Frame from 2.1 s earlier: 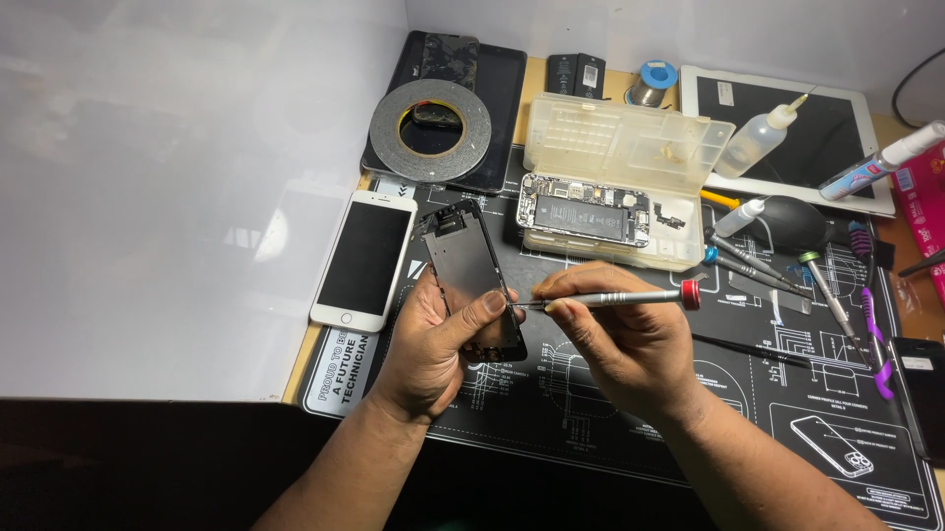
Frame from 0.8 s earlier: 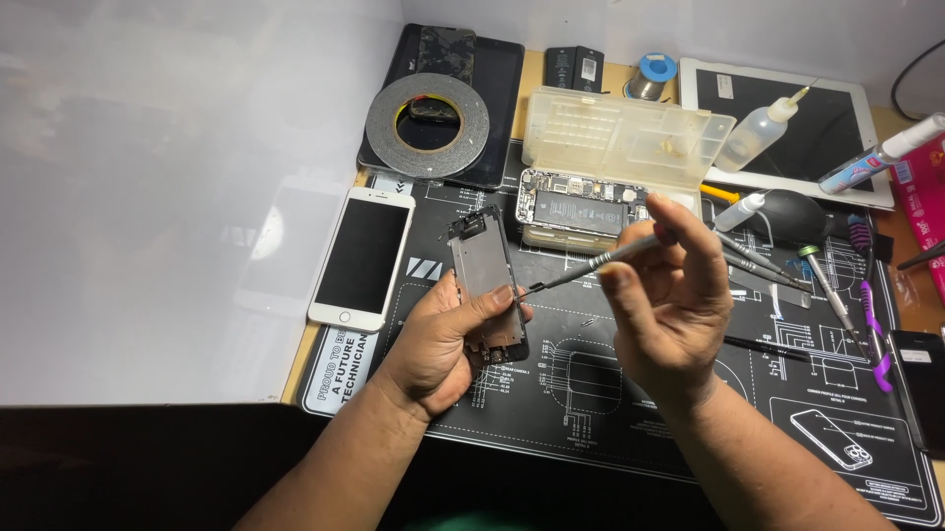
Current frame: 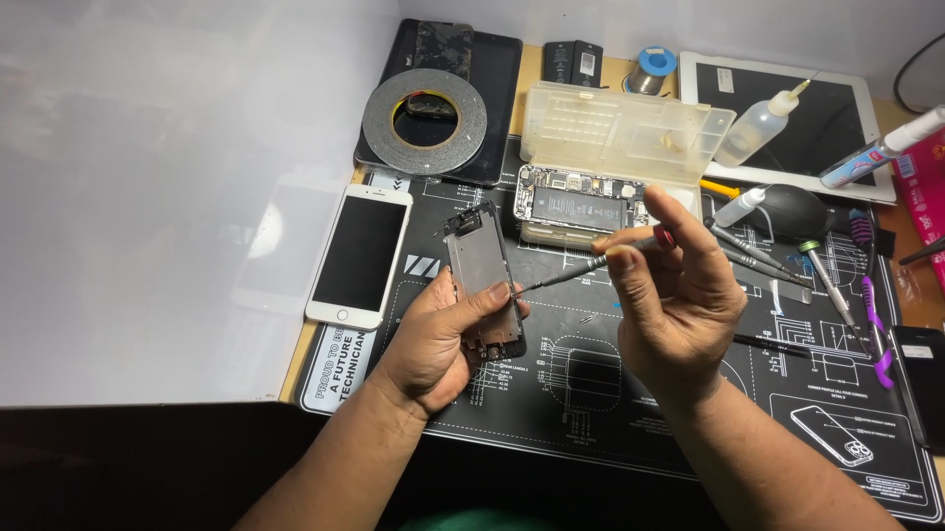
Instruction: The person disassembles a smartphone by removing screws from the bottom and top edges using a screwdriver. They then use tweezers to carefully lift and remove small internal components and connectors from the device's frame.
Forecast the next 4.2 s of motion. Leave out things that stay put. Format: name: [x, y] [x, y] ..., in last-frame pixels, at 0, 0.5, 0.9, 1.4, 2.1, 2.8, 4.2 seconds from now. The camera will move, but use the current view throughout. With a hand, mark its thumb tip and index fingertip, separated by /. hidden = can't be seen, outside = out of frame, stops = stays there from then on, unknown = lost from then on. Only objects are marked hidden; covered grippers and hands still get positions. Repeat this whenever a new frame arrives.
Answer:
phone screen assembly with metal backplate: [483, 280] [480, 278] [479, 280] [463, 274] [451, 288] [452, 289] [498, 294]
silver screwdriver with red cap: [600, 261] [594, 258] [590, 258] [665, 268] [767, 244] [752, 263] [700, 297]
left hand: [506, 289]/[498, 267] [503, 289]/[498, 265] [504, 287]/[500, 262] [486, 286]/[473, 256] [461, 274]/[454, 252] [463, 274]/[457, 263] [518, 313]/[489, 253]
right hand: [619, 257]/[653, 195] [604, 264]/[654, 188] [564, 282]/[644, 191] [622, 282]/[618, 273] [729, 266]/[721, 254] [719, 277]/[706, 284] [648, 306]/[636, 294]

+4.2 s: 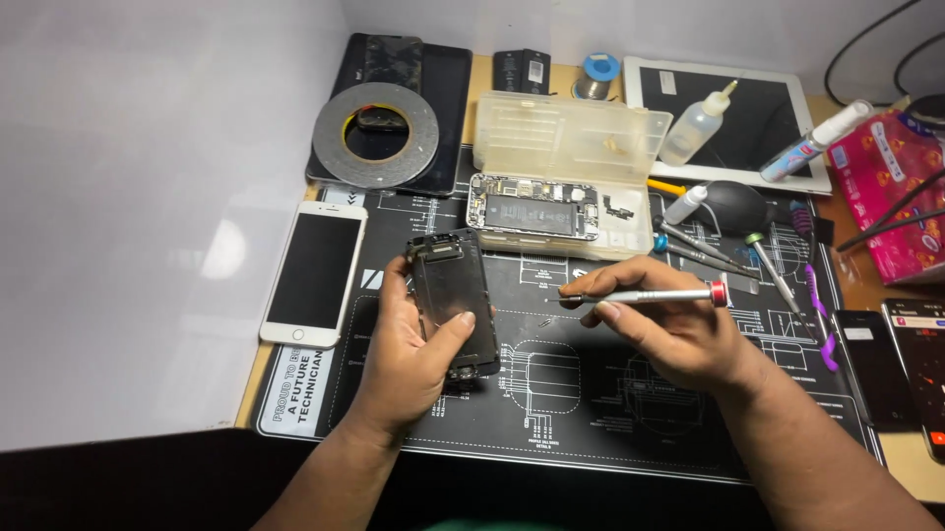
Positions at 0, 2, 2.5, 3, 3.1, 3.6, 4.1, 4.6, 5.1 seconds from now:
phone screen assembly with metal backplate: [453, 304] [470, 337] [470, 337] [470, 337] [470, 337] [470, 337] [469, 336] [524, 387] [525, 398]
silver screwdriver with red cap: [644, 296] [756, 217] [765, 215] [761, 219] [763, 219] [734, 223] [717, 233] [696, 241] [668, 258]
right hand: [596, 308]/[584, 296] [732, 218]/[728, 212] [744, 215]/[730, 206] [737, 219]/[727, 210] [736, 220]/[725, 210] [687, 241]/[688, 240] [682, 252]/[685, 251] [678, 264]/[681, 257] [662, 281]/[672, 275]

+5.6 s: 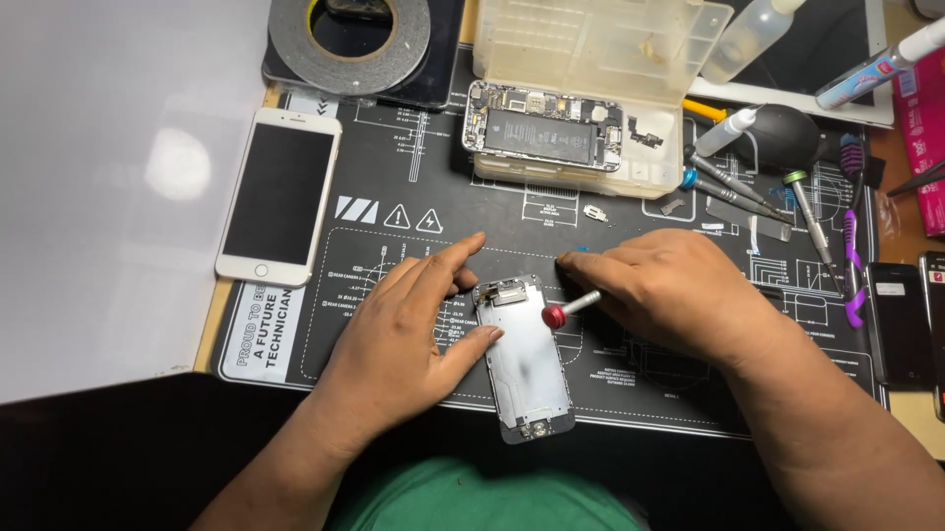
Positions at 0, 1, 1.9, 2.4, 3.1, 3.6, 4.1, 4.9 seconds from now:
phone screen assembly with metal backplate: [524, 358] [535, 370] stops
silver screwdriver with red cap: [595, 298] [614, 247] [606, 262] [618, 264] [617, 286] [632, 289] stops
tiny dark earpiece mesh: [553, 272] [562, 279] [560, 297] [569, 293] [541, 300] [555, 302] [553, 299] [552, 289]
left hand: [494, 335]/[479, 240] [529, 372]/[511, 295] [539, 317]/[541, 295] [540, 310]/[555, 292] [533, 308]/[548, 298] [542, 303]/[537, 274] [547, 305]/[544, 287] [538, 292]/[559, 280]
right hand: [606, 291]/[567, 264] [571, 272]/[587, 295] [573, 295]/[578, 319] [586, 301]/[577, 302] [633, 293]/[640, 278] [577, 309]/[568, 296] [572, 305]/[567, 290] [565, 303]/[565, 285]

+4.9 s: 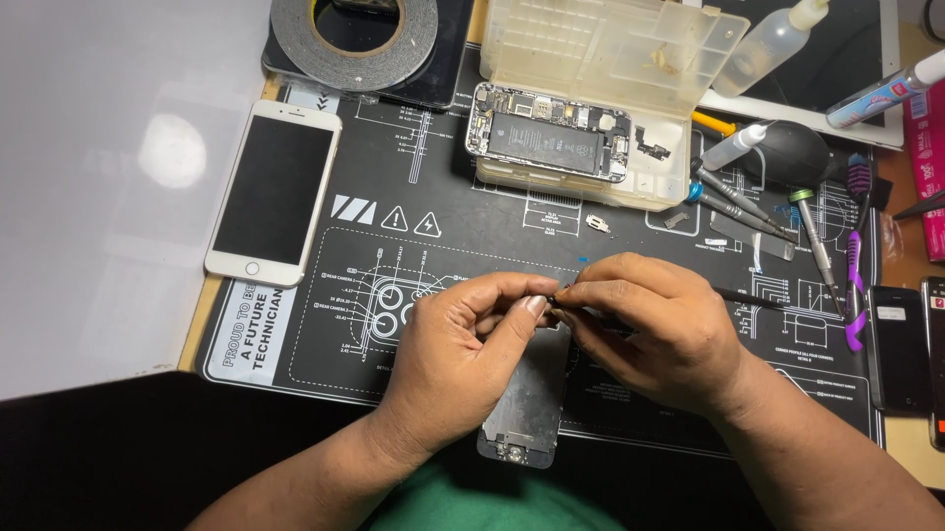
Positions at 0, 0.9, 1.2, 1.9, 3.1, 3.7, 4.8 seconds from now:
silver screwdriver with red cap: [631, 300] [631, 300] [631, 300] [748, 302] [695, 303] [695, 303] hidden
black tweezers: [743, 298] [701, 280] hidden hidden [549, 318] [542, 315] [628, 309]
tiny dark earpiece mesh: [551, 299] [499, 284] [499, 278] [497, 279] [470, 264] [470, 267] hidden
left hand: [537, 303]/[558, 291] [486, 288]/[503, 273] [485, 282]/[498, 277] [485, 280]/[494, 286] [460, 257]/[466, 266] [462, 262]/[463, 268] [498, 300]/[512, 285]
right hand: [563, 315]/[564, 297] [731, 317]/[739, 296] [712, 300]/[712, 274] [749, 321]/[762, 303] [524, 316]/[538, 301] [520, 320]/[531, 301] [589, 325]/[607, 320]

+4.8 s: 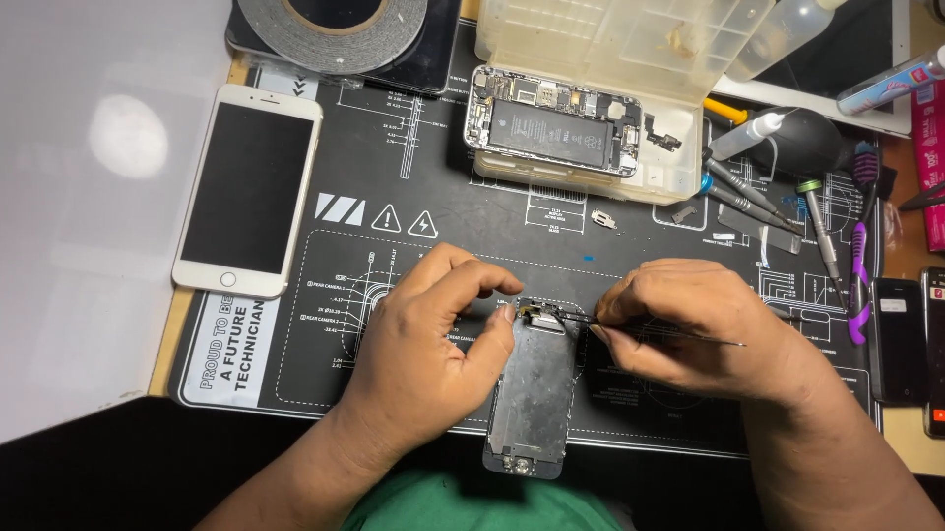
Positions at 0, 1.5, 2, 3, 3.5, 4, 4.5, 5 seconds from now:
left hand: [503, 313]/[517, 296] [542, 328]/[538, 318] [542, 332]/[540, 318] [539, 329]/[539, 317] [537, 331]/[540, 323] [544, 329]/[539, 318] [538, 327]/[539, 321] [536, 326]/[548, 302]

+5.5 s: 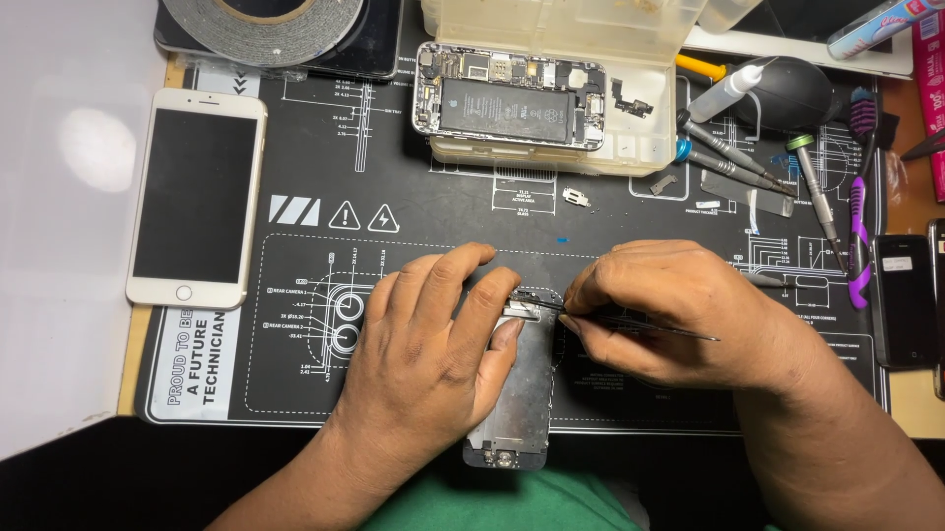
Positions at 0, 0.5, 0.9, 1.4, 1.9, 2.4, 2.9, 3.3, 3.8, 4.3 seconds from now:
black tweezers: [625, 320] [616, 319] [615, 318] [615, 317] [617, 317] [696, 286] [717, 139] [688, 120] [711, 112] [654, 289]
small black flex cable: [631, 102] [631, 102] [631, 102] [631, 102] [631, 102] [631, 102] [631, 102] [624, 101] [675, 62] [575, 222]
left hand: [509, 315]/[507, 282] [509, 316]/[507, 283] [509, 316]/[507, 283] [510, 317]/[508, 284] [509, 318]/[508, 282] [509, 318]/[507, 285] [489, 313]/[477, 268] [472, 312]/[465, 260] [475, 311]/[464, 263] [476, 314]/[470, 276]
right hand: [568, 328]/[579, 318] [561, 331]/[572, 321] [560, 328]/[570, 317] [561, 326]/[573, 317] [563, 325]/[575, 316] [621, 286]/[632, 275] [688, 118]/[677, 100] [656, 111]/[653, 105] [710, 116]/[704, 91] [608, 256]/[606, 237]

